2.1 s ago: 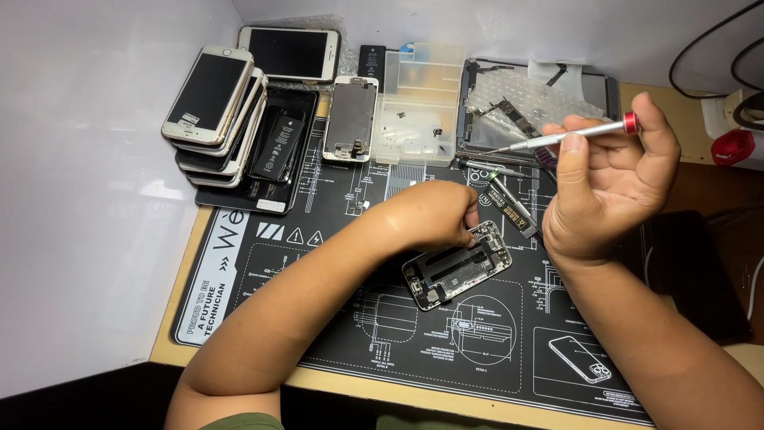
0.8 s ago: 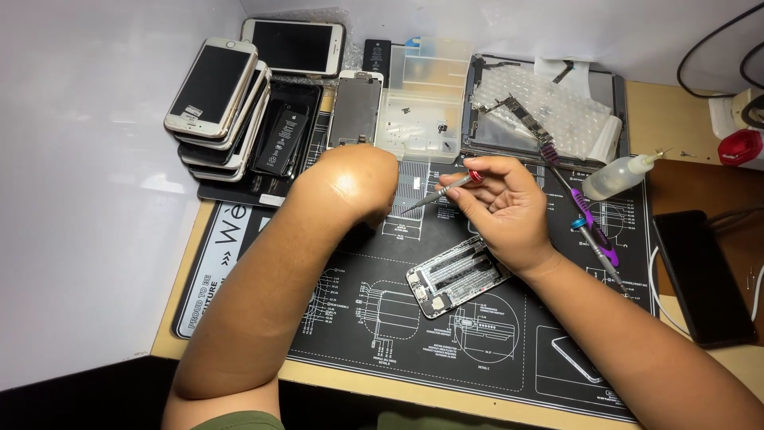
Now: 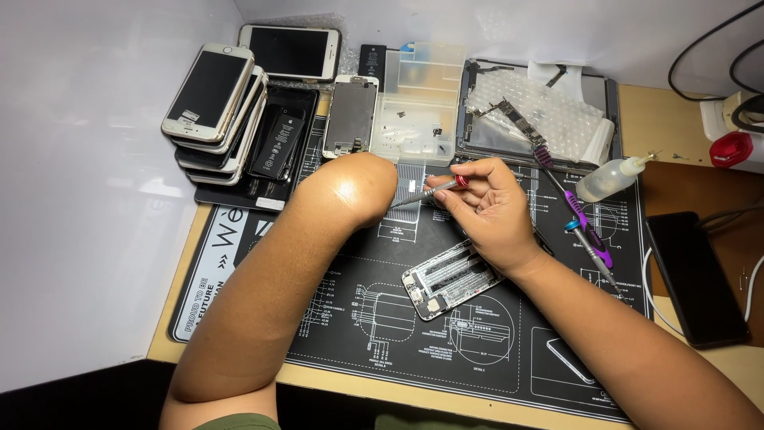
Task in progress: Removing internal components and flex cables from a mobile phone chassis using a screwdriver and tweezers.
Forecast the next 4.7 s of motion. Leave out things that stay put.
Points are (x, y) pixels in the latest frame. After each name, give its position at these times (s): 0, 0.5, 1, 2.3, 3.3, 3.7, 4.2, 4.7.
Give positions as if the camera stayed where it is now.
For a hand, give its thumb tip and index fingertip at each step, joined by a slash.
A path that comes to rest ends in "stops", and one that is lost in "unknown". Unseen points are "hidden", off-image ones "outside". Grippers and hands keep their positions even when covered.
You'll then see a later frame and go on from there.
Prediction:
open phone chassis: (456, 277) (456, 277) (456, 277) (457, 279) (458, 277) (459, 275) (458, 270) (469, 206)
red-capped silver screwdriver: (427, 192) (438, 185) (525, 169) (476, 204) (497, 191) (516, 186) (545, 168) (576, 173)
left hand: (366, 207)/(368, 203) (361, 203)/(365, 200) (420, 248)/(413, 237) (453, 245)/(435, 230) (456, 244)/(437, 230) (450, 249)/(437, 233) (458, 248)/(449, 227) (469, 177)/(459, 191)
right hand: (440, 192)/(454, 167) (453, 184)/(471, 159) (534, 160)/(563, 131) (471, 203)/(471, 184) (502, 182)/(512, 151) (527, 169)/(541, 141) (570, 157)/(603, 129) (594, 169)/(625, 129)

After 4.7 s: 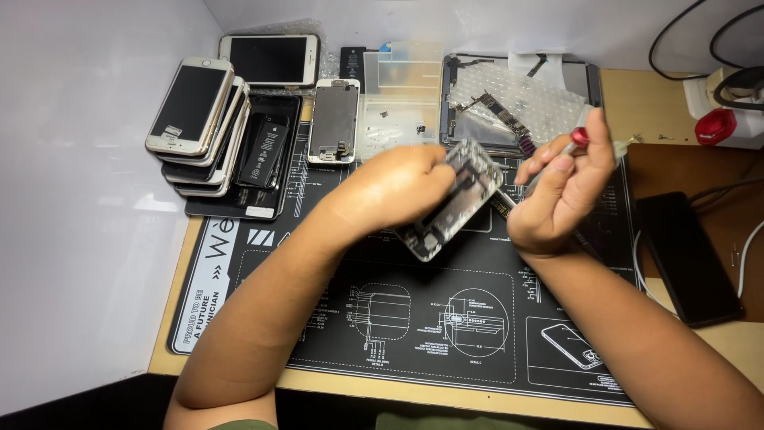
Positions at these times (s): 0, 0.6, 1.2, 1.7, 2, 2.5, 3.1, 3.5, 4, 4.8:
open phone chassis: (449, 201) (489, 160) (508, 157) (503, 158) (503, 159) (501, 161) (503, 163) (505, 163) (509, 170) (508, 170)
red-capped silver screwdriver: (554, 161) (533, 173) (550, 171) (539, 181) (541, 181) (540, 182) (540, 187) (542, 187) (549, 193) (549, 192)
left hand: (448, 172)/(442, 186) (465, 135)/(476, 148) (484, 137)/(486, 121) (474, 129)/(480, 117) (480, 135)/(480, 119) (475, 135)/(478, 117) (480, 141)/(486, 119) (481, 138)/(489, 118) (474, 140)/(500, 114) (471, 138)/(492, 110)
right hand: (571, 156)/(598, 114) (541, 150)/(517, 167) (528, 148)/(525, 150) (517, 157)/(520, 152) (519, 159)/(524, 153) (519, 157)/(522, 153) (521, 162)/(525, 157) (525, 161)/(527, 154) (523, 165)/(524, 159) (521, 169)/(521, 165)

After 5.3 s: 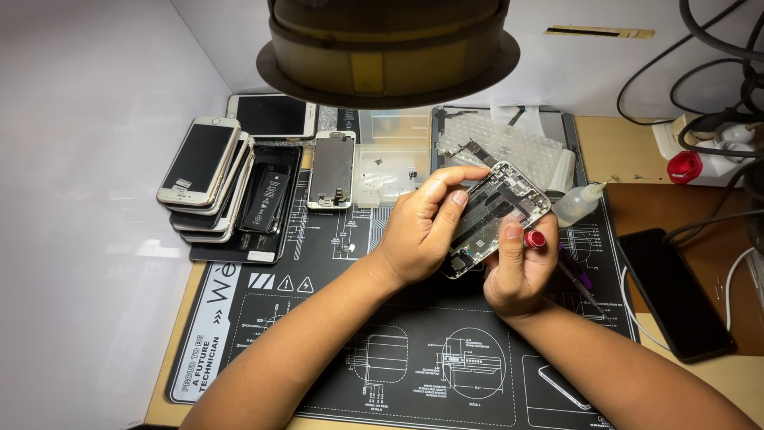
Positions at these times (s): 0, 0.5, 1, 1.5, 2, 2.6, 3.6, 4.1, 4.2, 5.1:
open phone chassis: (494, 220) (486, 222) (488, 218) (468, 198) (458, 191) (442, 184) (443, 186) (445, 187) (446, 187) (430, 179)
red-capped silver screwdriver: (534, 240) (526, 239) (531, 229) (541, 228) (594, 227) (516, 235) (539, 255) stops
translucent squeeze bottle: (577, 204) (577, 204) (577, 204) (577, 204) (577, 204) (577, 204) (573, 205) (572, 206) (572, 205) (485, 297)
left hand: (460, 186)/(483, 165) (454, 196)/(474, 172) (473, 203)/(474, 168) (453, 177)/(444, 149) (440, 173)/(431, 145) (427, 165)/(414, 141) (428, 168)/(417, 142) (429, 168)/(419, 143) (430, 168)/(419, 143) (414, 163)/(404, 138)
right hand: (514, 215)/(509, 213) (510, 211)/(501, 227) (517, 210)/(505, 210) (582, 238)/(559, 219) (626, 207)/(590, 211) (536, 251)/(531, 252) (561, 207)/(605, 156) (575, 205)/(590, 191) (573, 204)/(586, 192) (488, 305)/(505, 301)

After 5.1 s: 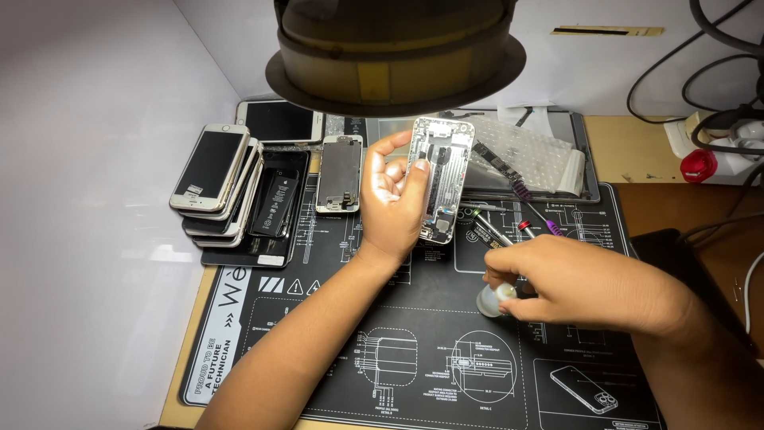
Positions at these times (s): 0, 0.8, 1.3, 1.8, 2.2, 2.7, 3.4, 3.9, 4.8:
open phone chassis: (438, 180) (462, 201) (483, 230) (479, 237) (492, 224) stops
translucent squeeze bottle: (497, 299) (558, 211) (588, 167) (582, 172) (579, 184) (554, 194) (549, 197) (548, 198) (569, 187)
left hand: (422, 165)/(412, 141) (442, 179)/(449, 157) (465, 195)/(486, 180) (459, 202)/(468, 178) (466, 212)/(460, 174) (467, 211)/(463, 164) (468, 214)/(469, 169) (470, 216)/(473, 175) (467, 213)/(459, 173)
right hand: (499, 307)/(516, 303) (544, 239)/(508, 199) (569, 188)/(564, 147) (570, 194)/(557, 146) (567, 210)/(567, 145) (549, 213)/(539, 174) (542, 216)/(532, 175) (539, 218)/(530, 178) (552, 214)/(551, 155)

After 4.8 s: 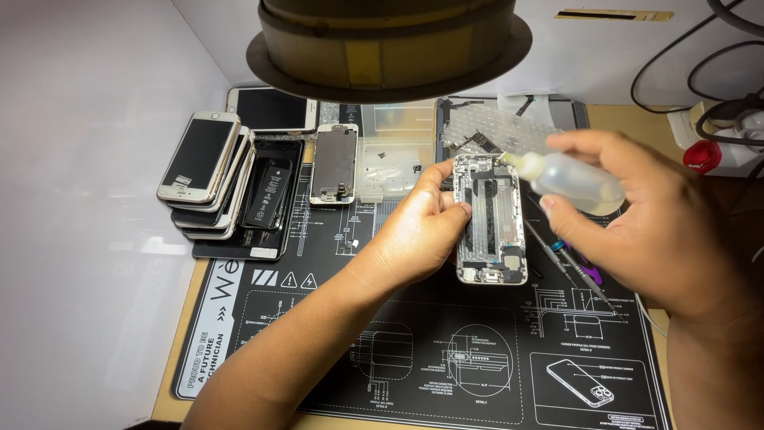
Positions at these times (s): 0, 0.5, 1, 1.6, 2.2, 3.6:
open phone chassis: (489, 219) (477, 207) (472, 205) (449, 174) (455, 181) (487, 229)
translucent squeeze bottle: (571, 180) (592, 187) (588, 213) (594, 206) (594, 206) hidden
metal tweezers: (498, 229) (498, 229) (498, 229) (498, 229) hidden (554, 181)
left hand: (465, 206)/(457, 164) (451, 196)/(451, 157) (451, 194)/(458, 159) (425, 167)/(434, 133) (428, 174)/(433, 141) (471, 202)/(491, 173)
right hand: (552, 207)/(552, 146) (596, 202)/(596, 179) (587, 219)/(591, 179) (507, 239)/(522, 227) (497, 245)/(506, 232) (523, 187)/(543, 171)

